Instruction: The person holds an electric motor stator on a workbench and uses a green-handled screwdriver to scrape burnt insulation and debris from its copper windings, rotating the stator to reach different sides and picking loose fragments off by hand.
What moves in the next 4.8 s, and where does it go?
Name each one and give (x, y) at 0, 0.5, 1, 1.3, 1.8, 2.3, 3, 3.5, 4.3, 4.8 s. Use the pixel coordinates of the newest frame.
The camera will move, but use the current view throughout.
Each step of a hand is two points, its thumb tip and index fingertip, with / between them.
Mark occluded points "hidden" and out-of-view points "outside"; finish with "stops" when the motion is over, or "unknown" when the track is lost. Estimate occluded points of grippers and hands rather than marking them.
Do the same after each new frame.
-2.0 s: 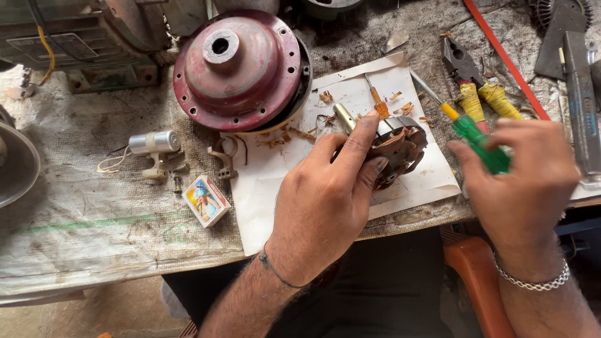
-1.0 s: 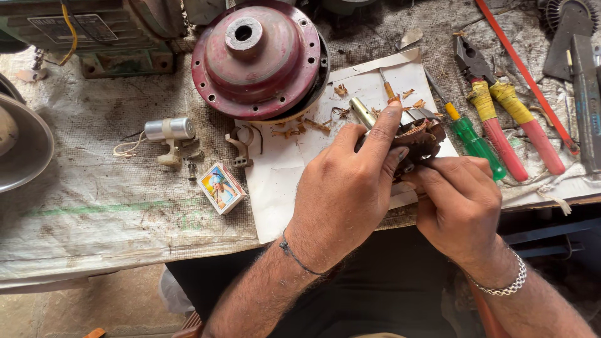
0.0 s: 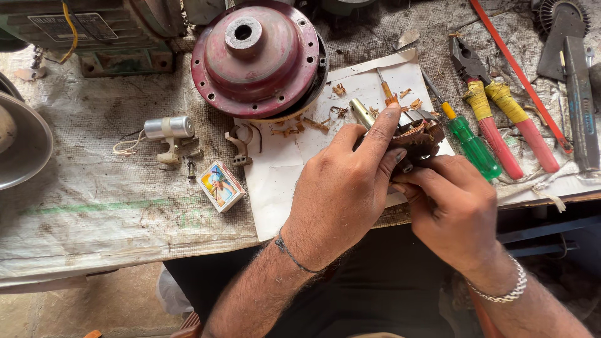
left hand: (398, 155)/(396, 105) (397, 156)/(397, 104) (397, 155)/(395, 105) (396, 155)/(394, 105) (394, 154)/(394, 107) (394, 155)/(394, 108) (392, 153)/(392, 109) (392, 154)/(390, 109) (389, 157)/(395, 107) (380, 171)/(396, 95)
right hand: (405, 181)/(405, 175) (416, 179)/(409, 168) (418, 183)/(402, 171) (418, 194)/(403, 173) (423, 194)/(409, 182) (422, 190)/(405, 177) (421, 196)/(407, 178) (409, 194)/(404, 187) (409, 186)/(416, 182) (465, 162)/(485, 136)

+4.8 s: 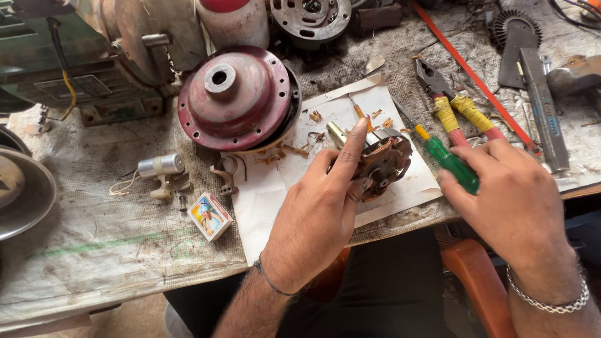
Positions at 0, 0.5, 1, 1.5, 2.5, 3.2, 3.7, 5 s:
green-handled screwdriver: (439, 151) (559, 182) (478, 205) (454, 208) (410, 281) (417, 184) (397, 272) (505, 219)
left hand: (357, 190)/(360, 119) (369, 183)/(362, 124) (368, 184)/(361, 122) (369, 186)/(362, 123) (377, 175)/(365, 126) (378, 174)/(368, 127) (377, 182)/(370, 131) (372, 183)/(364, 133)
right hand: (443, 173)/(458, 147) (593, 167)/(558, 157) (494, 207)/(488, 178) (464, 211)/(526, 174) (384, 282)/(406, 294) (392, 193)/(426, 162) (381, 283)/(389, 252) (461, 216)/(458, 199)

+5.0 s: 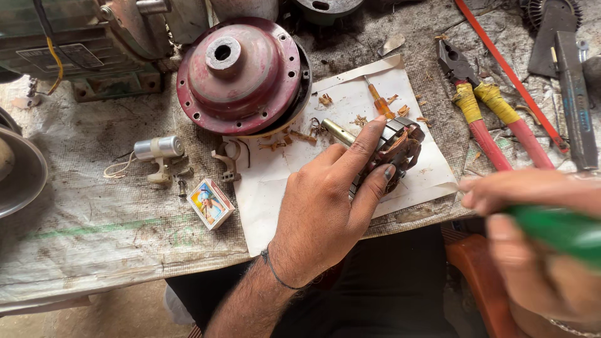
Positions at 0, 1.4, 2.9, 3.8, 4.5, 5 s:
electric motor stator with shaft: (393, 148) (395, 149) (396, 154) (395, 154) (384, 158) (385, 157)
green-handled screwdriver: (535, 222) (454, 209) (437, 229) (397, 220) (464, 228) (419, 227)
left hand: (385, 175)/(380, 118) (383, 177)/(380, 115) (375, 176)/(381, 115) (370, 177)/(377, 117) (350, 181)/(356, 125) (355, 182)/(360, 123)
right hand: (483, 215)/(482, 196) (425, 182)/(445, 166) (413, 198)/(463, 192) (373, 207)/(422, 185) (444, 186)/(489, 188) (395, 201)/(428, 198)

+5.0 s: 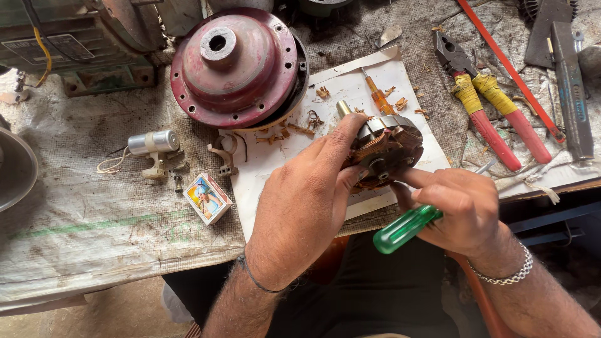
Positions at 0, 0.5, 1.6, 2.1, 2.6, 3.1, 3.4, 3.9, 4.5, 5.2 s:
electric motor stator with shaft: (385, 148) (398, 144) (399, 144) (400, 144) (399, 145) (400, 145) (400, 145) (400, 145) (399, 145) (402, 141)
green-handled screwdriver: (419, 220) (428, 206) (534, 181) (523, 188) (534, 171) (524, 172) (501, 167) (522, 137) (508, 126) (532, 184)
left hand: (355, 174)/(359, 113) (374, 168)/(381, 109) (382, 166)/(383, 106) (382, 166)/(383, 108) (382, 167)/(383, 106) (383, 165)/(383, 106) (389, 160)/(382, 107) (387, 160)/(383, 107) (388, 161)/(387, 111) (387, 155)/(383, 108)
right hand: (394, 194)/(428, 189) (397, 192)/(443, 173) outside/(553, 182) outside/(531, 183) outside/(519, 188) outside/(509, 187) outside/(489, 176) (594, 101)/(495, 143) (582, 102)/(489, 139) outside/(566, 190)

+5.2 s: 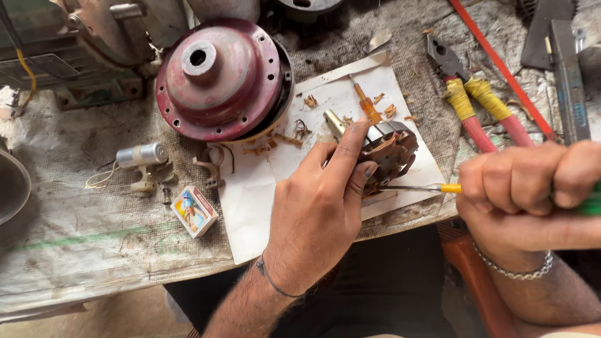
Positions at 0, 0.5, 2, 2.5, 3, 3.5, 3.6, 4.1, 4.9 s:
green-handled screwdriver: (526, 192) (509, 235) (405, 213) (396, 206) (446, 222) (438, 214) (421, 216) (396, 218) (430, 227)
right hand: outside/(563, 199) outside/(542, 256) (397, 210)/(390, 190) (391, 210)/(401, 195) (421, 199)/(443, 187) (407, 199)/(432, 177) (396, 206)/(420, 184) (397, 205)/(399, 194) (415, 208)/(416, 194)

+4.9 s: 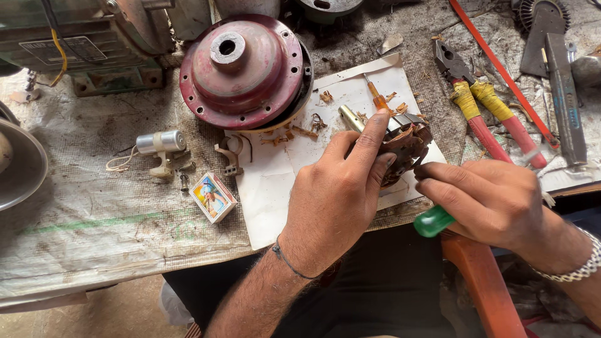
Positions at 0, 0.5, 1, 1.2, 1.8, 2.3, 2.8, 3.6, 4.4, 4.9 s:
green-handled screwdriver: (441, 218) (403, 219) (391, 219) (391, 219) (408, 212) (470, 187) (514, 171) (407, 213) (423, 200) (555, 196)
right hand: (426, 200)/(429, 185) (424, 196)/(409, 182) (418, 197)/(414, 187) (415, 195)/(409, 183) (415, 182)/(416, 175) (443, 170)/(460, 147) (473, 156)/(491, 135) (413, 197)/(420, 191) (397, 185)/(449, 183) (481, 173)/(549, 184)

